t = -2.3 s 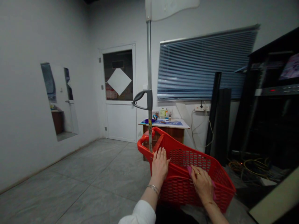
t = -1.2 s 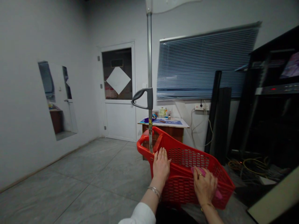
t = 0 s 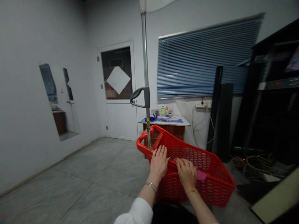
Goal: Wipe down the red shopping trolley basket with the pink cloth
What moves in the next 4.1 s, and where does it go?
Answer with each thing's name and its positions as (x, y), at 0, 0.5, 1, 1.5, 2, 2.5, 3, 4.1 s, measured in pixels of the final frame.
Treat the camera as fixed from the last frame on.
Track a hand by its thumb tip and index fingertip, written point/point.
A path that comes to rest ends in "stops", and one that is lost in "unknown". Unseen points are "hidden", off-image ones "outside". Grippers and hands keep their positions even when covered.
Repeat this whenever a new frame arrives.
pink cloth: (194, 172) (196, 171) (200, 174) (198, 173) (211, 177) (194, 173) (210, 178) (194, 174)
right hand: (177, 162)/(178, 159) (181, 166)/(181, 160) (187, 167)/(186, 163) (180, 161)/(181, 159) (197, 169)/(196, 167) (179, 163)/(179, 161) (191, 169)/(192, 166) (176, 162)/(177, 160)

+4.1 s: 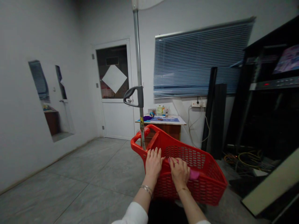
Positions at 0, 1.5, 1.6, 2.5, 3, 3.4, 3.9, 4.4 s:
pink cloth: (189, 172) (197, 173) (191, 172) (191, 171) (202, 174) (198, 172) (192, 170) (212, 177)
left hand: (163, 157)/(161, 149) (165, 159)/(165, 151) stops
right hand: (172, 161)/(172, 158) (181, 162)/(182, 163) (175, 160)/(176, 161) (175, 161)/(175, 159) (184, 164)/(184, 162) (183, 165)/(183, 161) (176, 162)/(176, 159) (197, 168)/(196, 165)

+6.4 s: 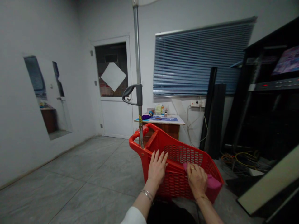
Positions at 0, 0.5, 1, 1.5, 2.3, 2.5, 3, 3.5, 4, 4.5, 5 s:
red shopping trolley: (175, 167) (174, 167) (174, 167) (174, 167) (171, 165) (170, 164) (171, 164) (169, 164) stops
pink cloth: (206, 177) (199, 175) (198, 176) (204, 178) (193, 173) (192, 172) (207, 178) (190, 172) (200, 176) (199, 175) (186, 172)
left hand: (168, 162)/(168, 153) (164, 162)/(166, 153) (166, 161)/(167, 154) (165, 162)/(166, 154) (165, 160)/(164, 152) (163, 160)/(163, 152) stops
right hand: (187, 166)/(188, 165) (187, 170)/(185, 165) (178, 163)/(180, 162) (190, 170)/(189, 166) (174, 160)/(177, 161) (174, 161)/(175, 160) (188, 165)/(190, 165) (176, 166)/(176, 162) (183, 166)/(184, 163) (185, 168)/(185, 165) (170, 162)/(170, 160)

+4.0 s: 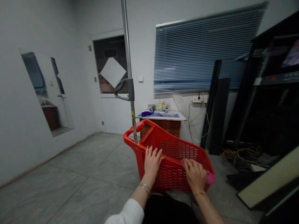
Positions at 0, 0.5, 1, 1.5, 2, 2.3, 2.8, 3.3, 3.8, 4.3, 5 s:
pink cloth: (201, 172) (200, 172) (187, 168) (206, 174) (189, 169) (206, 174) (188, 169) (207, 175) (191, 169) (188, 169) (196, 171)
right hand: (184, 163)/(185, 160) (186, 164)/(186, 161) (171, 158)/(171, 157) (194, 165)/(195, 166) (174, 160)/(174, 158) (193, 165)/(193, 164) (171, 158)/(170, 156) (191, 165)/(191, 162) (177, 163)/(176, 158) (175, 162)/(175, 158) (180, 163)/(180, 159)

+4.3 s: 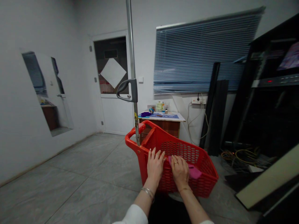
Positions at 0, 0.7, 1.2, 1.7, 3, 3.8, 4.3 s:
pink cloth: (188, 169) (196, 171) (207, 176) (186, 168) hidden (201, 173) (194, 169)
right hand: (175, 161)/(175, 158) (180, 163)/(180, 159) (196, 168)/(195, 164) (171, 160)/(170, 157) unknown

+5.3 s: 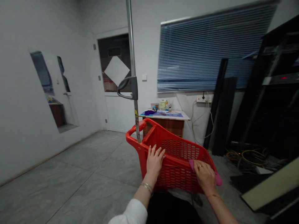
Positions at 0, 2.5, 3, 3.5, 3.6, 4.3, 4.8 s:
red shopping trolley: (171, 160) (172, 160) (172, 160) (170, 159) (169, 160) (165, 155) (165, 157)
pink cloth: (206, 172) hidden (188, 166) (208, 175) (212, 178) (193, 178) (200, 179)
left hand: (164, 155)/(165, 149) (166, 154)/(166, 151) (165, 154)/(166, 151) (165, 154)/(165, 151) (165, 154)/(165, 151) (168, 157)/(169, 155) (169, 158)/(169, 154)

